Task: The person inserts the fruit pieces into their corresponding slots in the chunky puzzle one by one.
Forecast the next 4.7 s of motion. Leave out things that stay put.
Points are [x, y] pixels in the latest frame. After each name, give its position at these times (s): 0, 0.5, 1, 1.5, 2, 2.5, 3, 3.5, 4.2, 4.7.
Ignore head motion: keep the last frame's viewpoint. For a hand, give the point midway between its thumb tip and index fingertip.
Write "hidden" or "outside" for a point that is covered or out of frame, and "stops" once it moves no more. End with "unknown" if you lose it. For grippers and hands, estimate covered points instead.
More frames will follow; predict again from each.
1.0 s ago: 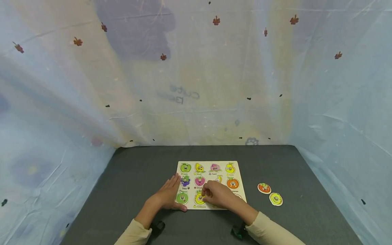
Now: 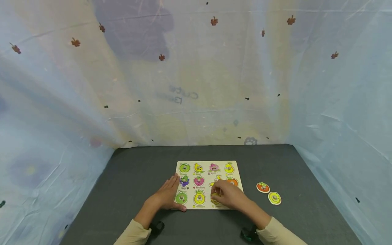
right hand: [210, 198] [218, 195] [226, 193] [234, 191] [244, 191] [256, 190] [266, 188] [270, 193] [272, 197] [273, 198]

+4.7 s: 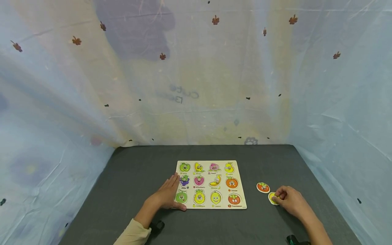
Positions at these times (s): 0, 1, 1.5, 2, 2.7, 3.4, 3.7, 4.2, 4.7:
yellow lemon puzzle piece: [274, 198] [264, 188] [254, 183] [244, 181] [229, 186] [218, 192] [216, 195] stops
right hand: [273, 198] [263, 190] [253, 184] [242, 183] [226, 188] [216, 194] [214, 196] stops

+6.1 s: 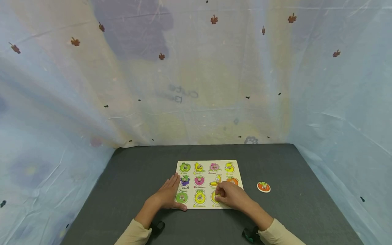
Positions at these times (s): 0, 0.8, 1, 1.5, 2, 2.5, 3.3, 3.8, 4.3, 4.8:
red-orange persimmon puzzle piece: [263, 187] [263, 187] [263, 187] [263, 187] [263, 187] [263, 187] [263, 187] [263, 187] [260, 187] [254, 187]
right hand: [214, 199] [222, 199] [225, 198] [237, 194] [250, 188] [258, 185] [261, 188] [263, 189] [259, 189] [252, 189]

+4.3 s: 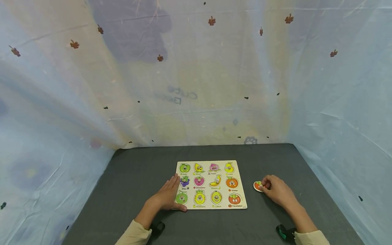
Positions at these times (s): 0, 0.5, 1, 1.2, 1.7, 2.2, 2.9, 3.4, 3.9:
red-orange persimmon puzzle piece: [260, 186] [253, 187] [247, 188] [245, 188] [239, 193] [235, 197] [234, 198] [234, 199] hidden
right hand: [259, 188] [252, 189] [247, 190] [245, 190] [238, 195] [235, 198] stops

